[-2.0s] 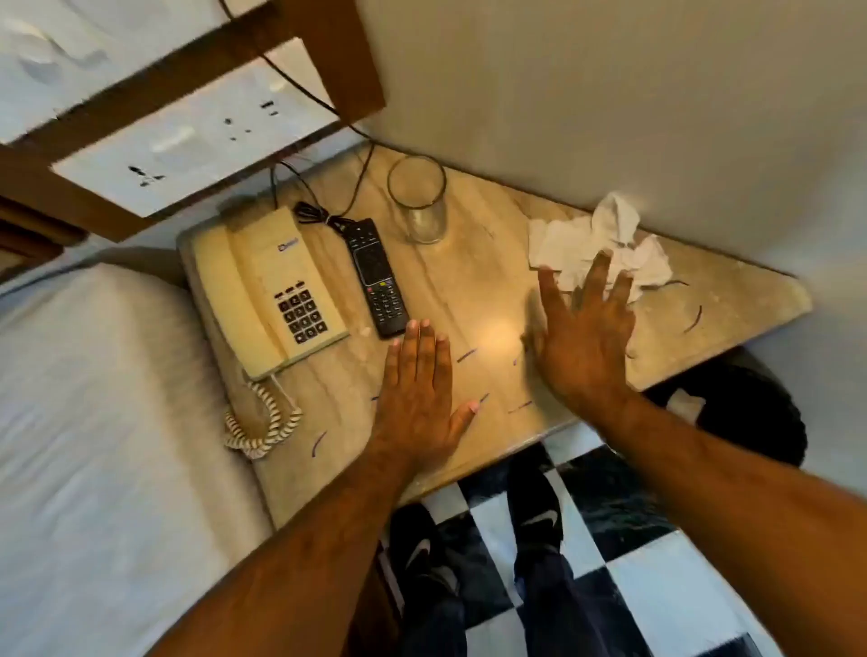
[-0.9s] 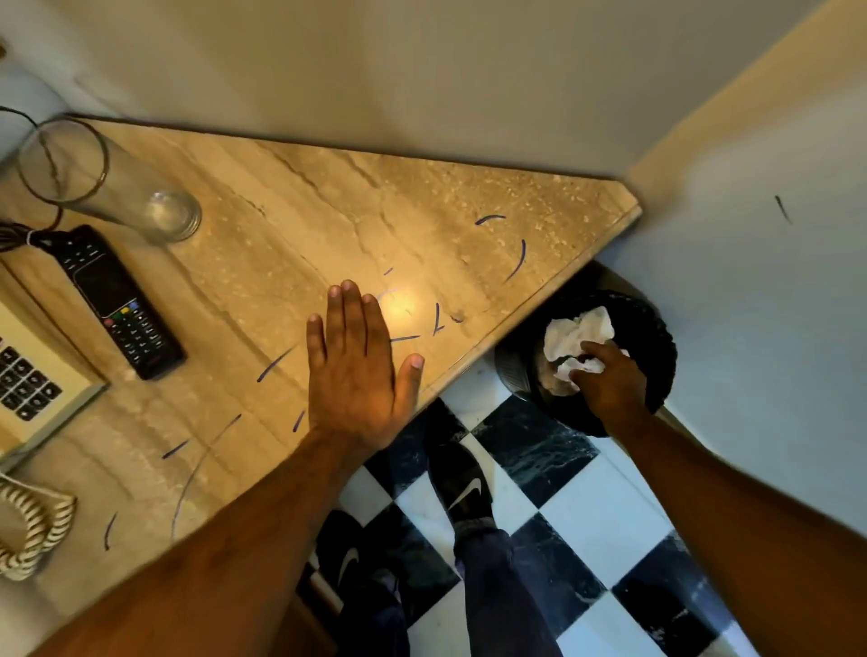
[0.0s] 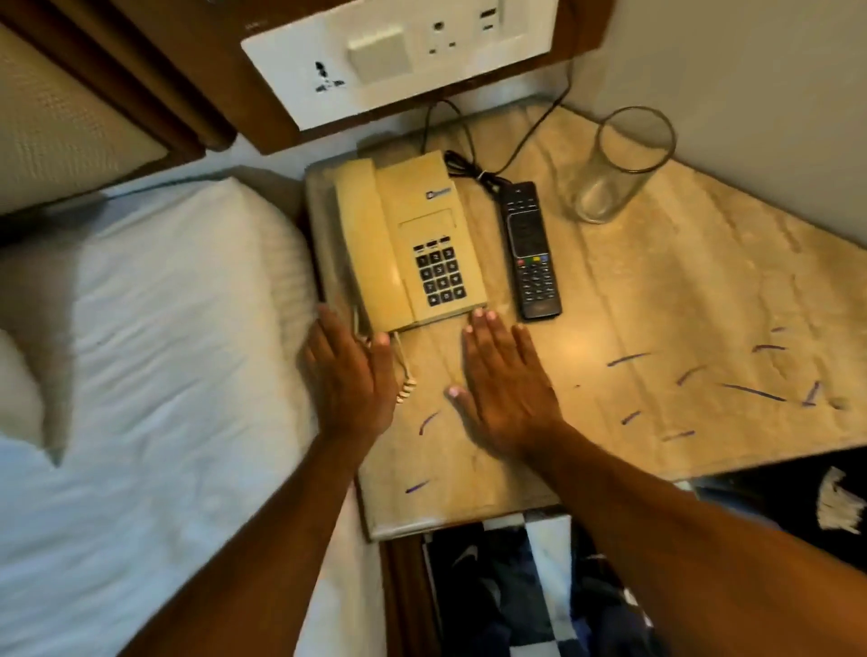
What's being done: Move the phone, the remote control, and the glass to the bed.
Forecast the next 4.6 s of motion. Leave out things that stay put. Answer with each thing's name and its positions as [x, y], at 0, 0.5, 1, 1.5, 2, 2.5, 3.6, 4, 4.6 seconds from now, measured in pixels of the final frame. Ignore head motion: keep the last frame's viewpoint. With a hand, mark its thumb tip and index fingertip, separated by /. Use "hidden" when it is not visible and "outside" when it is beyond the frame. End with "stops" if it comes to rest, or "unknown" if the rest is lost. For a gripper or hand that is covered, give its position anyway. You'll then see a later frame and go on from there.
beige corded telephone: [410, 244] [418, 237] [223, 294] [158, 313] stops
black remote control: [530, 251] [530, 251] [530, 251] [530, 251] [530, 251] [411, 329] [132, 520] stops
clear drinking glass: [620, 165] [620, 165] [620, 165] [620, 165] [620, 165] [620, 165] [620, 165] [620, 165] [304, 438]
left hand: [379, 331]/[327, 315] [396, 241]/[384, 259] [158, 304]/[185, 298] [105, 328]/[85, 328] [524, 279]/[472, 240] [436, 359]/[381, 320] [366, 337]/[345, 304] [638, 222]/[577, 149] [354, 447]/[289, 437]
right hand: [452, 384]/[471, 326] [453, 378]/[491, 318] [450, 383]/[489, 316] [446, 383]/[488, 316] [515, 419]/[541, 357] [515, 412]/[555, 352] [569, 361]/[600, 302] [574, 363]/[598, 306] [562, 364]/[590, 303]

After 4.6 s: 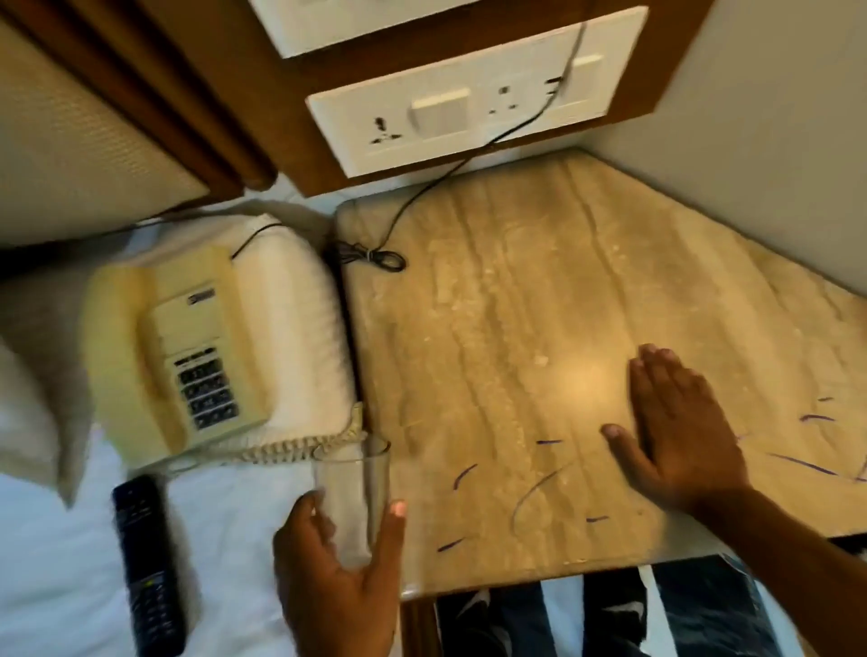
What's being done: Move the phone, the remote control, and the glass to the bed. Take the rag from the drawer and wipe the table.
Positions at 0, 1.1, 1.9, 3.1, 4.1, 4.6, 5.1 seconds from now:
clear drinking glass: [352, 499] [185, 525] stops
red rag: hidden hidden hidden [595, 604] [644, 644] [651, 465] [698, 473]
left hand: [408, 512]/[330, 490] [508, 483]/[452, 421] [513, 491]/[459, 417] stops
right hand: [609, 422]/[637, 359] [513, 415]/[540, 365] [561, 592]/[568, 559] outside outside/[660, 650] [682, 469]/[718, 437] [773, 608]/outside

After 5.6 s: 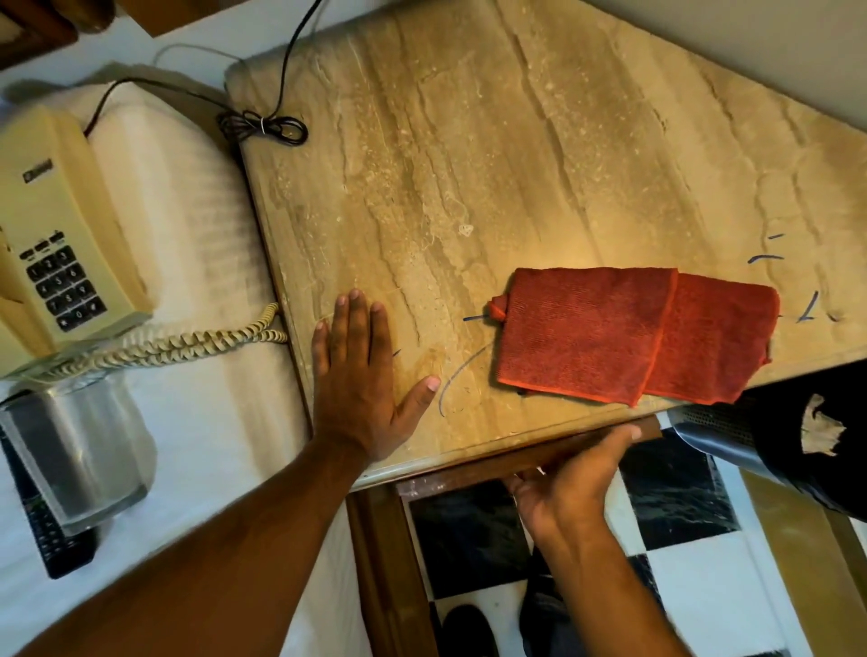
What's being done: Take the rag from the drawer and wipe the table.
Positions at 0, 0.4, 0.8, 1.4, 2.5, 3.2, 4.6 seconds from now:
red rag: [634, 335] [637, 326] [492, 393] [506, 322] [812, 285] outside [470, 254]
wooden drawer: [528, 461] [495, 463] hidden hidden hidden hidden hidden
left hand: [432, 371]/[375, 307] [423, 363]/[379, 306] [363, 249]/[343, 205] [364, 248]/[343, 202] [599, 289]/[566, 228] [614, 303]/[583, 235] [372, 336]/[366, 286]
right hand: [632, 425]/[570, 409] [547, 272]/[645, 258] [391, 440]/[452, 362] [405, 322]/[497, 263] [751, 239]/[838, 222] [858, 254]/outside [436, 320]/[410, 230]

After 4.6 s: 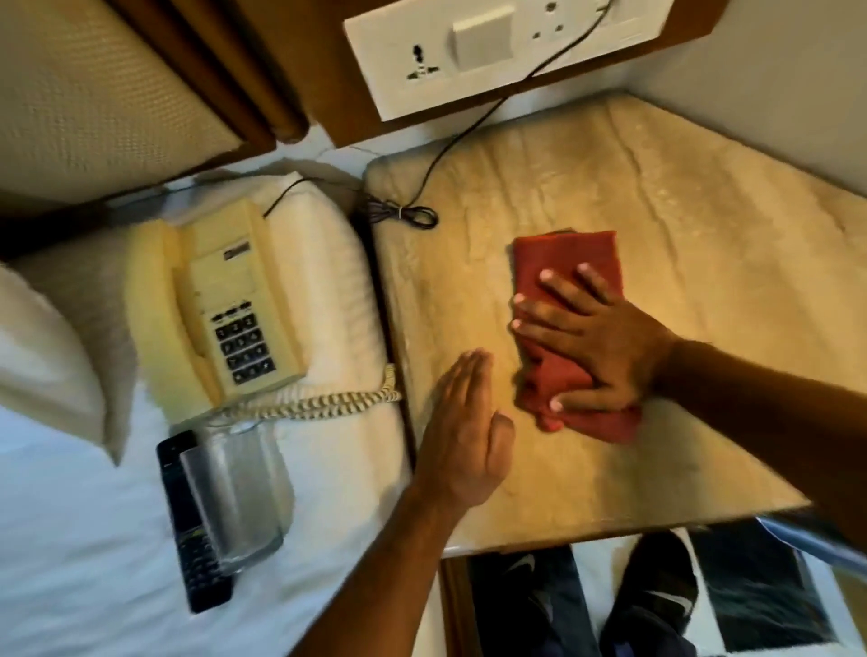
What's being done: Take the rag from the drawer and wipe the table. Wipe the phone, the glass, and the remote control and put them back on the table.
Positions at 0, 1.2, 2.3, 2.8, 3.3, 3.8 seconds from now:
beige corded telephone: [214, 309] [410, 329] [474, 353] [485, 346] [444, 254] [454, 243]
red rag: [572, 332] [370, 228] [438, 237] [526, 249] [578, 348] [579, 350]
left hand: [494, 409]/[483, 359] [382, 309]/[377, 272] [397, 346]/[428, 336] [416, 336]/[430, 328] [391, 239]/[409, 252] [400, 239]/[412, 253]
right hand: [546, 396]/[523, 310] [357, 259]/[330, 197] [425, 237]/[412, 214] [504, 248]/[488, 225] [540, 418]/[549, 349] [521, 420]/[543, 355]

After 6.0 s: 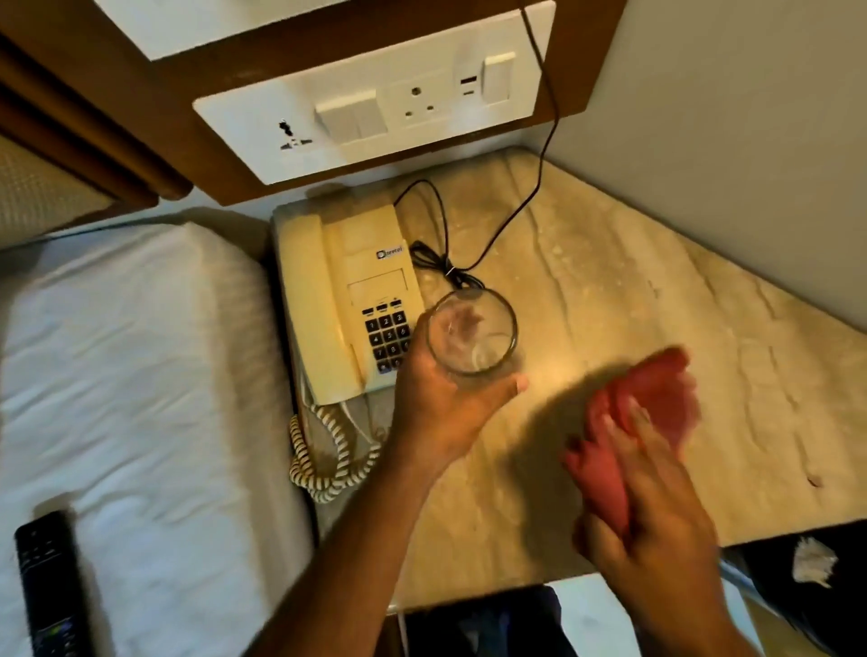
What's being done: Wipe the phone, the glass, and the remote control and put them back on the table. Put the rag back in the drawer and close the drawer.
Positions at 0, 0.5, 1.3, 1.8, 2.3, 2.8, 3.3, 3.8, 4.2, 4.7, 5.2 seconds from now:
black remote control: [54, 596] [54, 596] [52, 595] [255, 530] [516, 447] [562, 285] [558, 298] stops
clear drinking glass: [471, 341] [477, 292] stops
red rag: [633, 431] [601, 378] [377, 552] [460, 582] [591, 630] [716, 385] [714, 387] [694, 423] outside outside outside
wooden drawer: hidden hidden hidden hidden hidden hidden hidden [535, 593] [535, 593] [533, 608] outside
left hand: [520, 386]/[478, 319] [507, 323]/[464, 265] [72, 633]/[72, 655] unknown
right hand: [587, 486]/[596, 409] [526, 436]/[562, 376] [376, 639]/[338, 556] unknown

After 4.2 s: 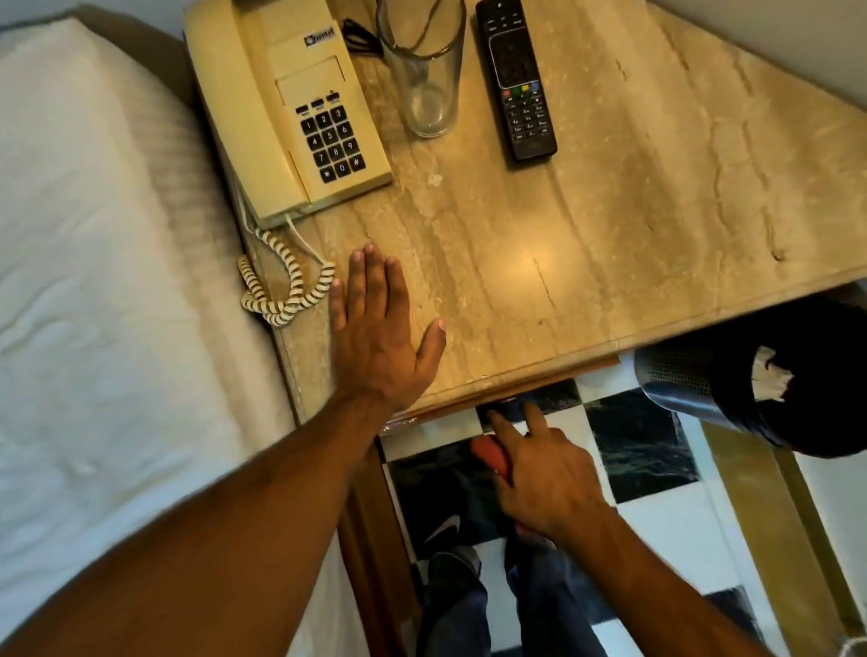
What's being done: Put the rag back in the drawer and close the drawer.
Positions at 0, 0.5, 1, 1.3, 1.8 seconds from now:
red rag: [499, 463] [554, 500] [541, 534] [537, 432] [467, 432]
wooden drawer: [501, 393] [506, 428] [514, 443] [514, 443] [509, 451]
right hand: [490, 466]/[490, 408] [498, 489]/[510, 475] [550, 529]/[533, 460] [480, 425]/[525, 390] [468, 489]/[485, 434]

